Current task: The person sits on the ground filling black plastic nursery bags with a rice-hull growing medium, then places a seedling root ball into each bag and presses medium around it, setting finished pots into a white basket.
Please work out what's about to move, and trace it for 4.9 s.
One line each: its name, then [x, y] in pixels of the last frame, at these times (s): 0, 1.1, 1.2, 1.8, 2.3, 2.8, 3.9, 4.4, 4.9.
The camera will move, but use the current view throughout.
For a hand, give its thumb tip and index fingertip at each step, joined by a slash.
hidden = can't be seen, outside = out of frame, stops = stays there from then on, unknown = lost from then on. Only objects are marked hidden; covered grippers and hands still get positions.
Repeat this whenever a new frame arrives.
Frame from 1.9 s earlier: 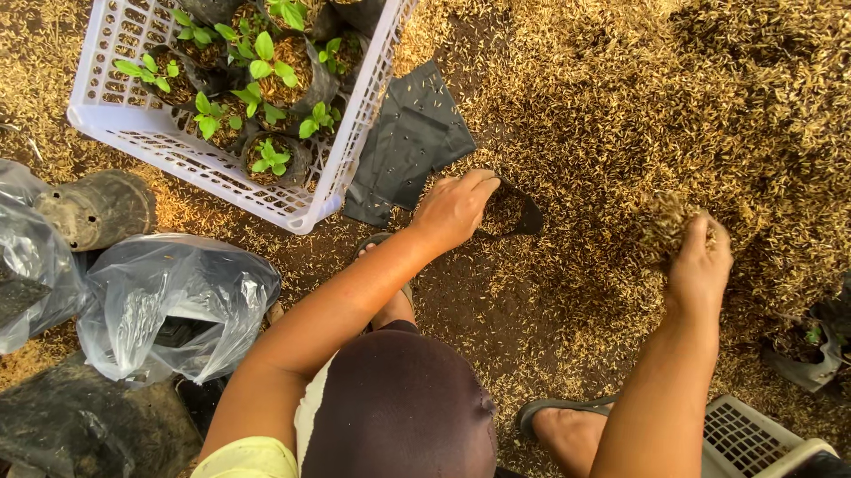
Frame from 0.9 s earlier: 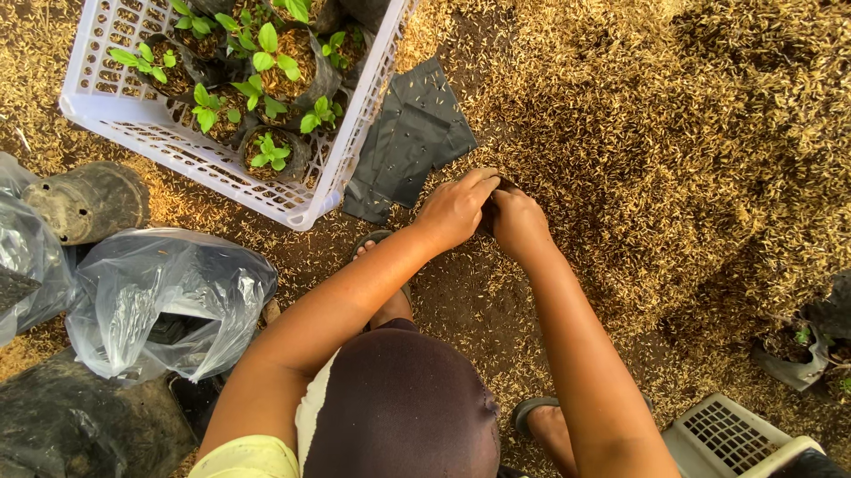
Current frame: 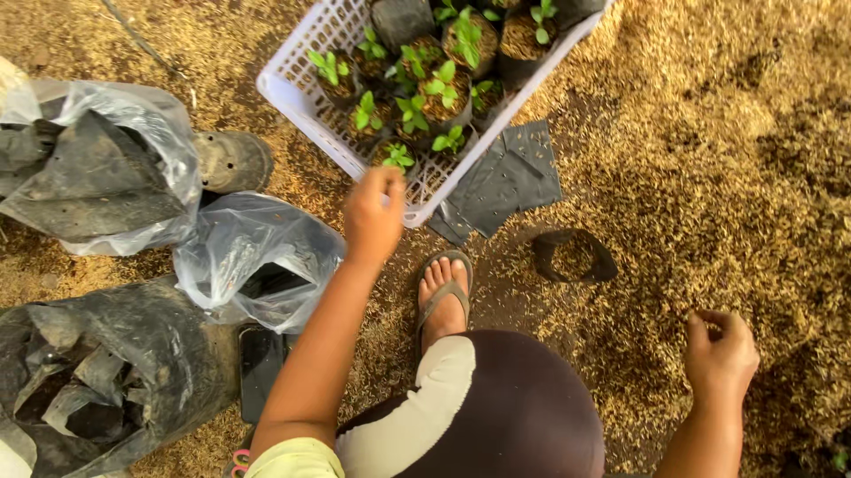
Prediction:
green seedling with root ball: [366, 119] [381, 118] [379, 120] [742, 405] outside outside [828, 463] outside outside
worn black plastic seedling bag: [362, 134] [376, 125] [375, 128] [710, 412] outside [832, 455] [790, 449] outside outside
left hand: [399, 178]/[397, 173] [361, 106]/[355, 106] [357, 109]/[351, 110] [745, 412]/[717, 381] outside [845, 459]/[828, 429] [818, 462]/[818, 427] outside outside
right hand: [693, 315]/[705, 321] [658, 303]/[666, 303] [668, 312]/[675, 319] outside/[789, 418] outside outside outside outside outside

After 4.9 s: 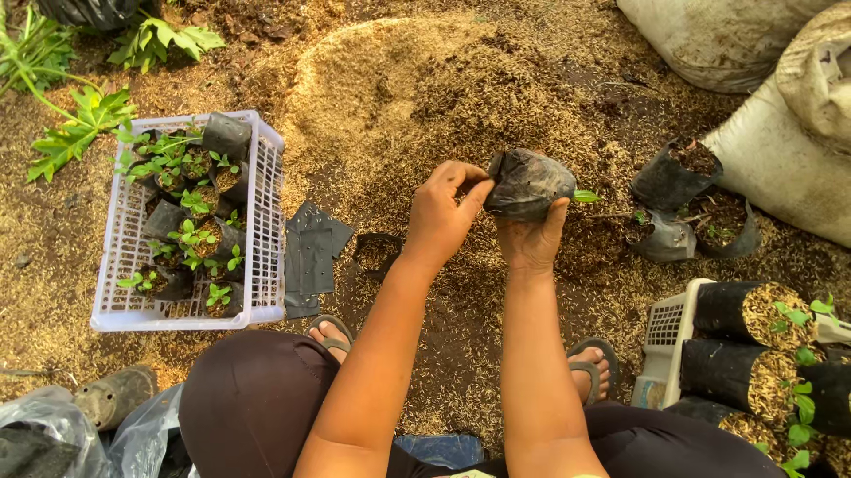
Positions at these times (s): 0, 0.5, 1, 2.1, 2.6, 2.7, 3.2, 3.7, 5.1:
black plastic nursery bag: [378, 255] [378, 255] [378, 255] [378, 255] [378, 255] [378, 255] [378, 255] [378, 255] [361, 225]
green seedling with root ball: [558, 190] hidden hidden [513, 194] hidden hidden hidden [379, 213] [407, 187]
worn black plastic seedling bag: [529, 185] [557, 195] [576, 198] [163, 208] outside outside outside hidden hidden
left hand: [492, 185]/[483, 179] [539, 180]/[530, 178] [572, 175]/[565, 166] [95, 242]/[82, 239] outside outside outside outside [363, 230]/[368, 224]
right hand: [567, 201]/[538, 161] [609, 209]/[555, 170] [619, 217]/[571, 174] [558, 189]/[526, 167] unknown

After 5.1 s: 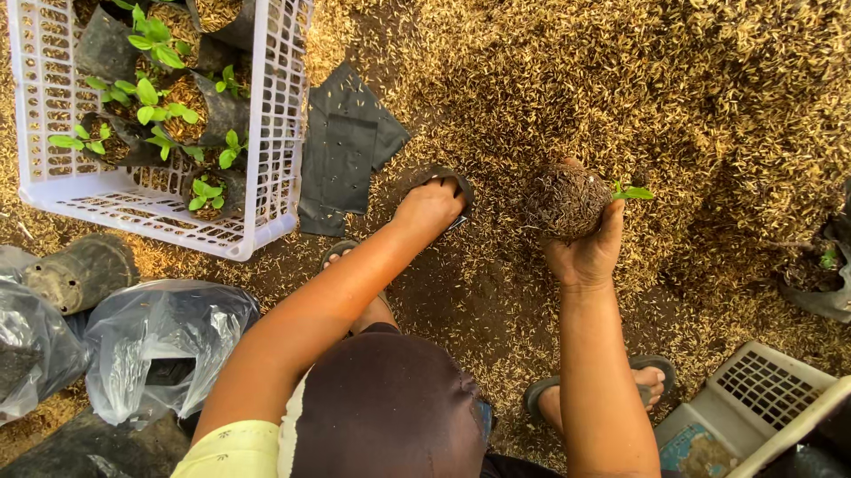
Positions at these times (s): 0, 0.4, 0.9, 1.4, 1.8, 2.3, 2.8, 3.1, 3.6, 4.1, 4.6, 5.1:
black plastic nursery bag: [449, 194] [444, 214] [439, 194] [422, 197] [402, 193] [404, 195] [408, 193] stops
green seedling with root ball: [574, 202] [636, 210] [623, 206] [494, 195] [443, 179] [429, 174] [434, 176] [435, 189] [429, 193] [420, 193] stops
left hand: [449, 203]/[458, 193] [508, 152]/[494, 80] [443, 221]/[450, 217] [418, 198]/[420, 158] [407, 207]/[404, 178] [397, 204]/[410, 188] [409, 202]/[422, 185] [417, 198]/[416, 186] [398, 184]/[400, 155] [409, 156]/[399, 149] [390, 174]/[380, 162] [390, 185]/[384, 167]
right hand: [621, 201]/[577, 171] [703, 220]/[661, 182] [689, 214]/[642, 179] [527, 187]/[495, 157] [432, 179]/[457, 150] [402, 189]/[438, 145] [403, 200]/[436, 141] [418, 223]/[436, 151] [412, 227]/[441, 150] [414, 224]/[428, 156] [455, 182]/[469, 168] [459, 171]/[446, 166]

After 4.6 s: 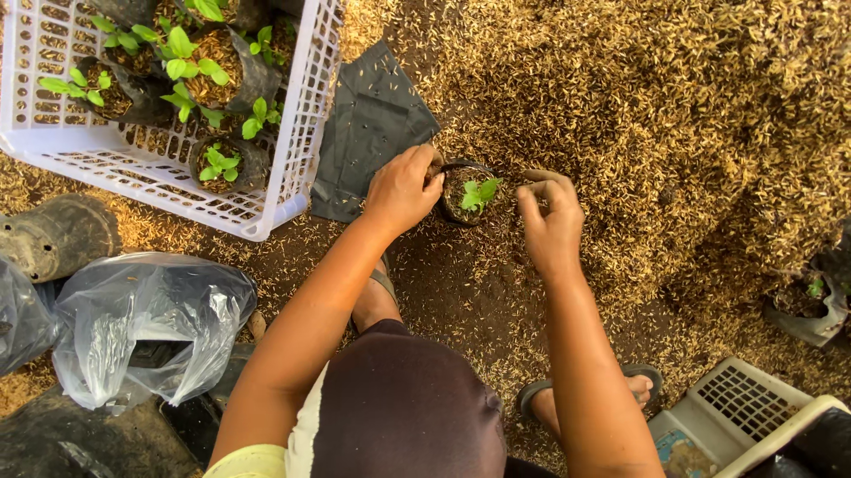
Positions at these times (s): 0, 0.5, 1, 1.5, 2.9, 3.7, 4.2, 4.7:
black plastic nursery bag: [465, 194] [466, 196] [468, 198] [471, 200] [479, 200] [482, 190] [481, 187] [484, 193]
left hand: [442, 177]/[433, 164] [439, 188]/[435, 169] [439, 203]/[433, 174] [439, 209]/[435, 179] [439, 199]/[435, 179] [454, 177]/[445, 181] [449, 174]/[445, 168] [456, 174]/[456, 164]
right hand: [510, 194]/[524, 181] [514, 183]/[500, 175] [520, 183]/[505, 179] [510, 215]/[508, 196] [506, 228]/[509, 225] [486, 210]/[518, 191] [499, 203]/[517, 188] [542, 186]/[555, 175]

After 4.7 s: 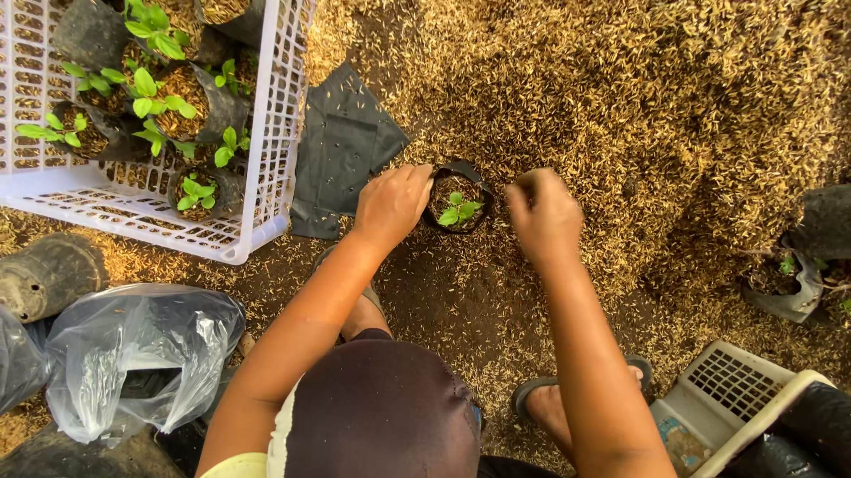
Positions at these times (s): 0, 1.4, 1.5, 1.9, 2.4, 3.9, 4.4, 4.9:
left hand: [427, 182]/[426, 172] [423, 210]/[419, 181] [421, 210]/[418, 181] [431, 216]/[423, 204] [436, 260]/[438, 241] [428, 181]/[434, 171] [427, 177]/[432, 170] [426, 181]/[436, 157]
right hand: [513, 187]/[524, 175] [494, 201]/[500, 188] [498, 199]/[506, 185] [523, 182]/[540, 160] [535, 238]/[535, 217] [487, 191]/[490, 189] [493, 189]/[497, 183] [495, 161]/[500, 118]

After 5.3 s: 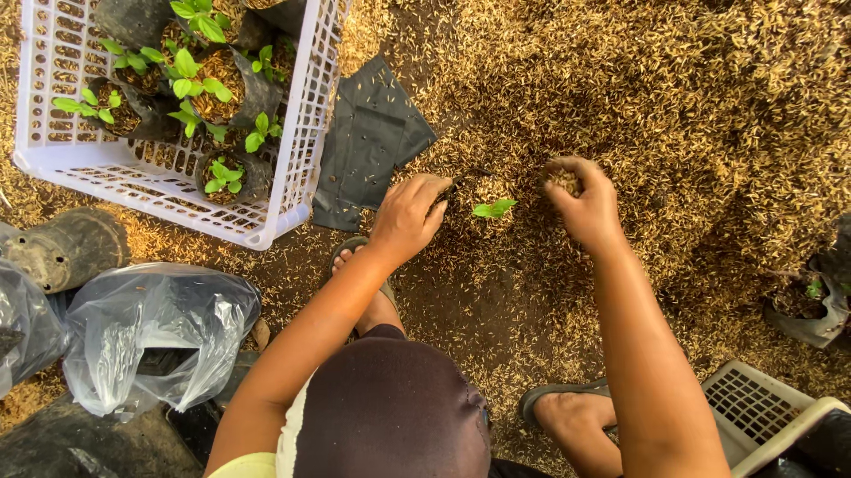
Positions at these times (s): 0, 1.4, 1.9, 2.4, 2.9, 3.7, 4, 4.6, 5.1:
black plastic nursery bag: [479, 206] [487, 200] [484, 203] [490, 214] [483, 231] [482, 229] [479, 226] [476, 220] [480, 208]
left hand: [444, 205]/[447, 179] [469, 172]/[468, 155] [451, 188]/[454, 169] [462, 235]/[451, 218] [462, 275]/[467, 262] [462, 258]/[459, 262] [452, 248]/[449, 247] [446, 228]/[435, 231] [468, 177]/[465, 172]
right hand: [552, 191]/[553, 170] [508, 195]/[501, 174] [519, 198]/[524, 191] [533, 238]/[530, 204] [525, 221]/[524, 204] [496, 266]/[493, 249] [495, 258]/[504, 253] [461, 266]/[468, 250] [481, 187]/[484, 174]

